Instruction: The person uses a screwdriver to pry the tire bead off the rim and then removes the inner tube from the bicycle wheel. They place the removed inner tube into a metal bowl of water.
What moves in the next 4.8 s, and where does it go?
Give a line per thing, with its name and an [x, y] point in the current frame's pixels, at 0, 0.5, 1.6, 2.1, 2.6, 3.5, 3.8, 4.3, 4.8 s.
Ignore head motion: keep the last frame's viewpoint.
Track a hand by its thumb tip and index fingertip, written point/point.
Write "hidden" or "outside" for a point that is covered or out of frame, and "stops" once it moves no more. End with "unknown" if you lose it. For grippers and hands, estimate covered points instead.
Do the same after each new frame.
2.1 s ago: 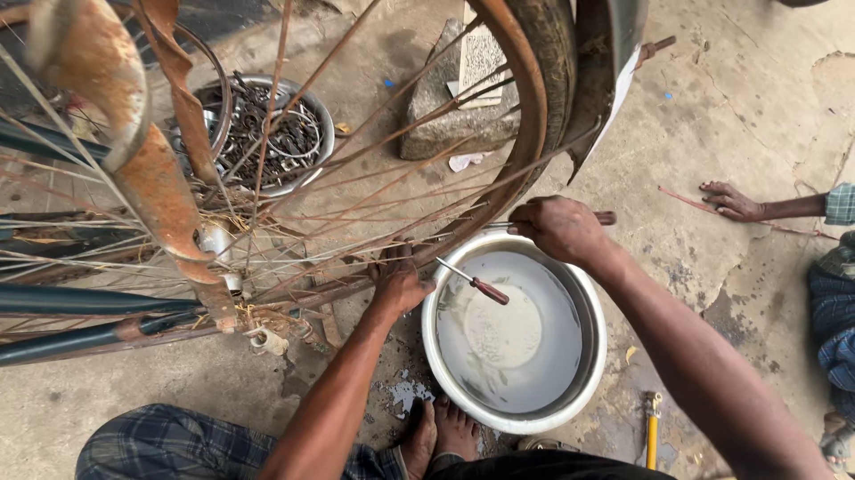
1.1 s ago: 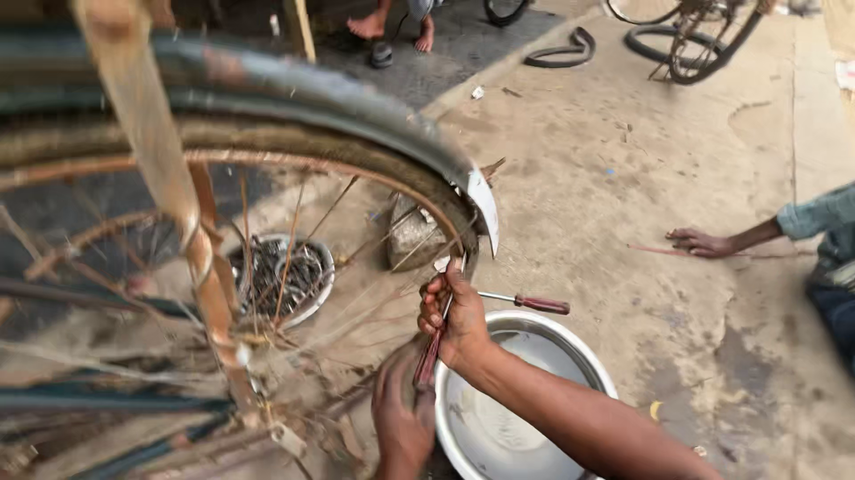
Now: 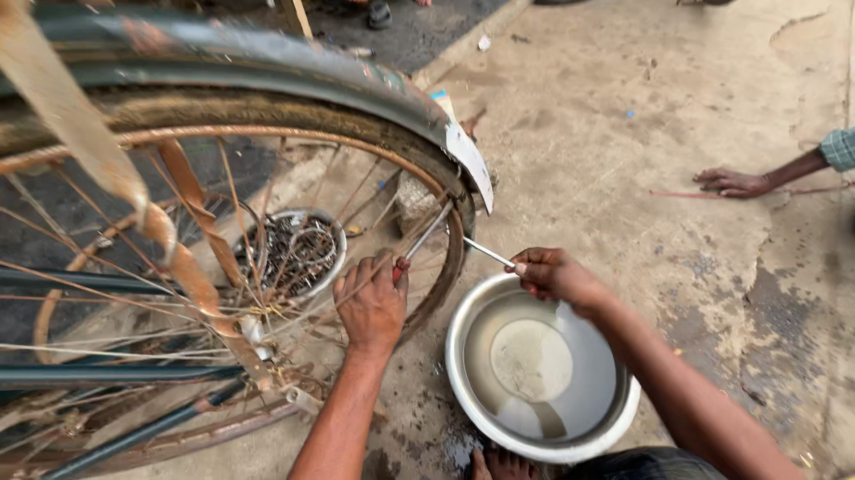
red-handled screwdriver: [508, 263] [462, 302] [421, 468] stops
red-handled screwdriver: [412, 253] [410, 262] [429, 258] [450, 306] [456, 296] [512, 267] [504, 247] [474, 293] [494, 267]
rusty bicycle wheel with tire: [234, 293] [234, 293] [234, 293] [234, 293] [223, 305] [234, 312] [245, 313] [232, 310] [247, 315]
left hand: [404, 273]/[387, 255] [396, 281]/[378, 259] [411, 284]/[392, 254] [412, 357]/[396, 325] [427, 341]/[404, 304] [445, 313]/[430, 303] [449, 298]/[437, 295] [460, 310]/[441, 287] [435, 327]/[414, 311]
right hand: [518, 267]/[511, 271] [446, 324]/[441, 318] [426, 434]/[422, 434] [419, 311]/[402, 330] [419, 323]/[420, 327] [495, 290]/[503, 293] [494, 271]/[508, 274] [449, 313]/[442, 321] [487, 281]/[506, 287]

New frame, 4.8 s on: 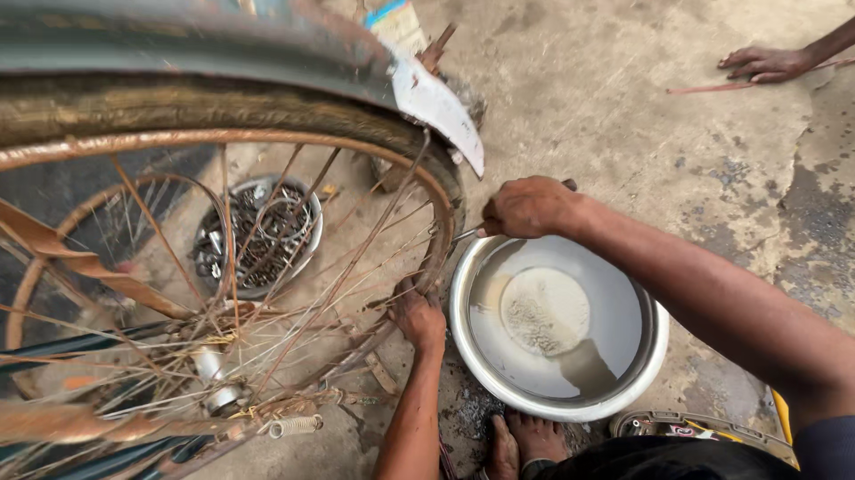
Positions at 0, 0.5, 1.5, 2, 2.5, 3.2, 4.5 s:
red-handled screwdriver: [440, 437] [440, 437] [440, 437] [426, 408] [439, 326] [513, 257] [433, 284]
red-handled screwdriver: [486, 228] [400, 293] [474, 315] stops
rusty bicycle wheel with tire: [214, 320] [215, 313] [228, 337] [189, 309] [189, 309] [215, 301] [186, 301]
left hand: [433, 285]/[407, 272] [445, 278]/[434, 258] [445, 315]/[408, 283] [434, 427]/[424, 410] [468, 348]/[453, 326] [449, 273]/[412, 249] [434, 256]/[439, 239]
right hand: [482, 231]/[504, 232] [428, 269]/[429, 263] [502, 207]/[497, 211] [515, 158]/[466, 175] [487, 319]/[474, 301] [535, 260]/[520, 256] [434, 239]/[431, 239]

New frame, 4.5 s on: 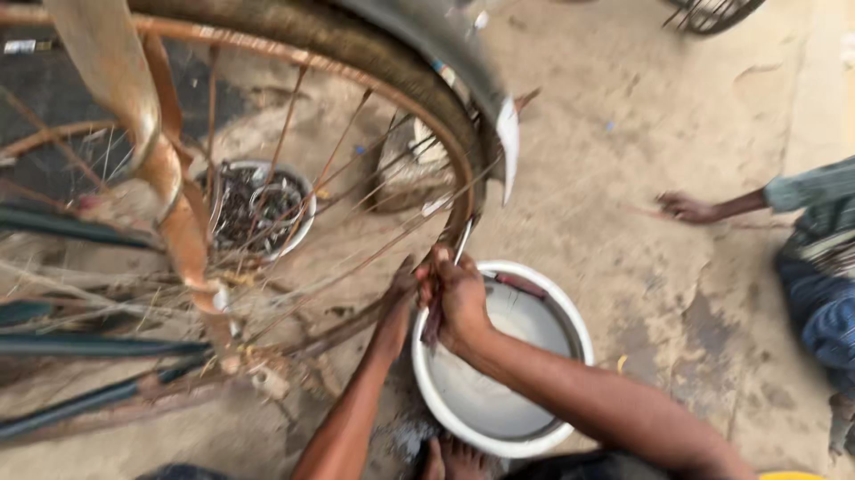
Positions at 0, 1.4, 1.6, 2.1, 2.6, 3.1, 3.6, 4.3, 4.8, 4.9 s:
red-handled screwdriver: [445, 280] [399, 246] [397, 243] [396, 240] [380, 227] [387, 234] [386, 249] [393, 259] [418, 251] [435, 251]
red-handled screwdriver: [512, 281] [512, 281] [535, 265] [489, 289] [484, 253] [480, 266] [519, 336] [439, 293] [453, 260] [465, 262]
rusty bicycle wheel with tire: [214, 240] [246, 265] stops
left hand: [418, 277]/[423, 265] [351, 285]/[353, 292] [350, 276]/[355, 282] [357, 271]/[356, 265] [347, 264]/[359, 246] [350, 272]/[350, 258] [349, 270]/[344, 268] [346, 284]/[354, 275] [298, 295]/[367, 264] [298, 299]/[361, 263]
right hand: [437, 255]/[434, 254] [500, 248]/[508, 252] [500, 272]/[487, 280] [441, 296]/[436, 289] [447, 268]/[448, 266] [461, 273]/[462, 274] [489, 335]/[505, 341] [386, 299]/[397, 302] [392, 278]/[396, 280] [422, 280]/[427, 276]

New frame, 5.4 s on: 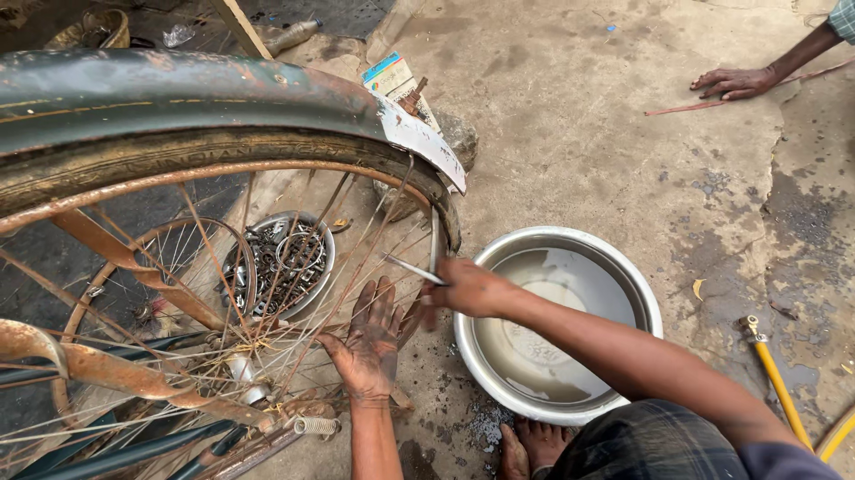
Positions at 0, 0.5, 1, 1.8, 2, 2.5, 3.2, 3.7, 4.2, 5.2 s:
red-handled screwdriver: [433, 264] [429, 310] [449, 446] [449, 446] [449, 446] [449, 446] [449, 446] [449, 424] [426, 330] [536, 236]
red-handled screwdriver: [423, 273] [455, 312] [479, 338] [469, 215] [465, 214] [444, 302] [472, 255] [491, 261] [485, 272] [433, 311]
rusty bicycle wheel with tire: [234, 333] [234, 333] [238, 330] [253, 321] [258, 321] [237, 332] [248, 332] [216, 341] [216, 341] [238, 322]
left hand: [315, 338]/[372, 286] [316, 344]/[371, 295] [436, 312]/[413, 299] [459, 274]/[431, 270] [457, 279]/[430, 279] [473, 280]/[434, 279] [465, 314]/[420, 287] [453, 436]/[451, 437] [434, 317]/[431, 318] [475, 301]/[430, 281]
right hand: [421, 301]/[433, 304] [428, 337]/[434, 345] [486, 346]/[483, 337] [489, 229]/[503, 225] [491, 223]/[499, 220] [449, 290]/[445, 284] [508, 258]/[487, 250] [539, 204]/[521, 216] [530, 212]/[511, 231] [567, 242]/[567, 242]

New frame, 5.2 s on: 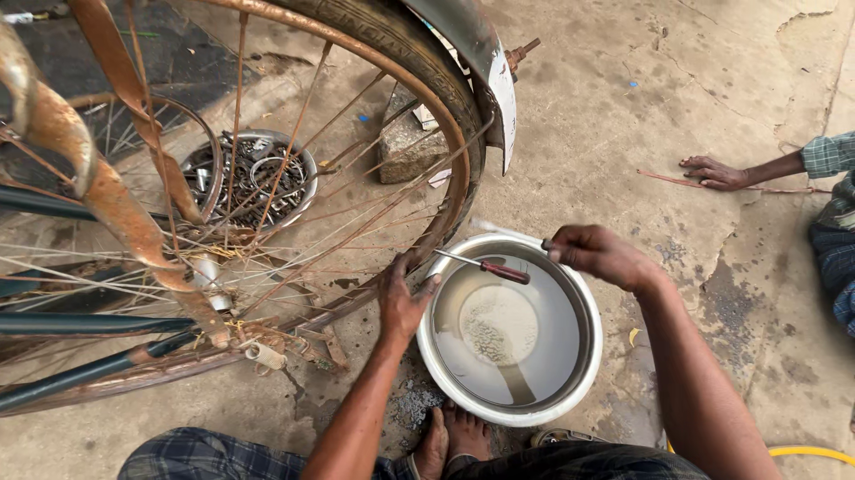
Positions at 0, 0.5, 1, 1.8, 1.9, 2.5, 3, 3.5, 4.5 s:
red-handled screwdriver: [532, 241] [541, 225] [528, 186] [427, 230] [431, 233] [419, 228] [412, 216] [422, 220] [504, 255]
red-handled screwdriver: [485, 265] [485, 265] [485, 265] [485, 265] [485, 265] [502, 251] [483, 275] [430, 312] [523, 281]
rusty bicycle wheel with tire: [214, 220] [215, 217] [219, 218] [188, 208] [191, 219] [197, 231] stops
left hand: [443, 284]/[405, 252] [425, 282]/[398, 253] [427, 286]/[402, 258] [431, 261]/[418, 245] [388, 251]/[399, 252] [364, 219]/[345, 202] [366, 206]/[364, 219] [400, 238]/[369, 219] [425, 284]/[391, 248]
right hand: [553, 257]/[550, 258] [555, 236]/[557, 230] [544, 196]/[550, 184] [404, 241]/[416, 219] [413, 240]/[419, 219] [484, 248]/[489, 247] [462, 269]/[458, 290] [408, 319]/[430, 333] [488, 266]/[479, 269]

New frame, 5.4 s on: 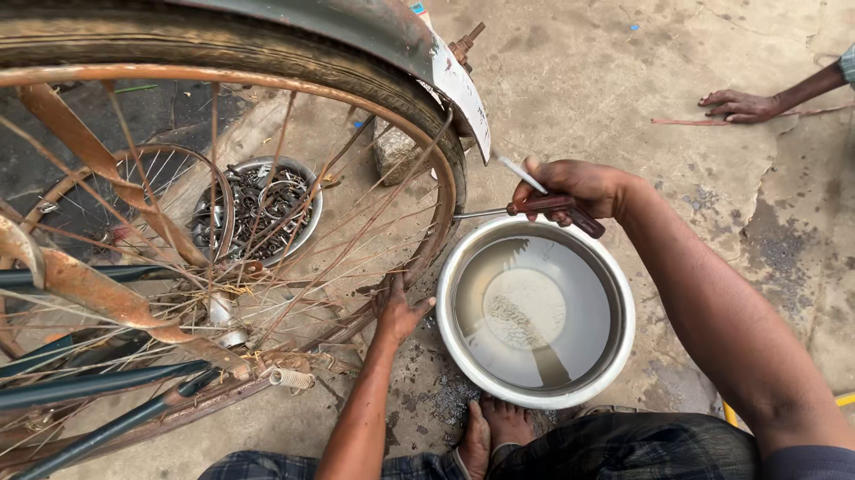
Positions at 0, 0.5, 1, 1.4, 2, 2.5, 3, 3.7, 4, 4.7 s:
red-handled screwdriver: [517, 208] [521, 165] [521, 165] [521, 165] [521, 165] [521, 165] [504, 202] [402, 221] [451, 198] [391, 413]
red-handled screwdriver: [548, 193] [489, 242] [467, 235] [472, 285] [422, 307] [400, 267] [395, 271] [395, 258] [395, 252] [392, 247]
rusty bicycle wheel with tire: [220, 267] [229, 263] [230, 268] [234, 264] [205, 251] [211, 266] stops
left hand: [439, 298]/[396, 263] [435, 265]/[410, 255] [440, 263]/[424, 258] [451, 251]/[434, 252] [437, 345]/[409, 302] [368, 261]/[361, 252] [373, 261]/[379, 253] [371, 249]/[384, 238] [366, 258]/[384, 233] [358, 253]/[383, 220]
right hand: [526, 158]/[518, 203] [493, 245]/[500, 254] [471, 239]/[479, 243] [467, 263]/[458, 273] [433, 259]/[426, 264] [553, 121]/[515, 168] [530, 210]/[491, 195] [367, 252]/[374, 254] [442, 242]/[442, 234] [419, 388]/[399, 385]

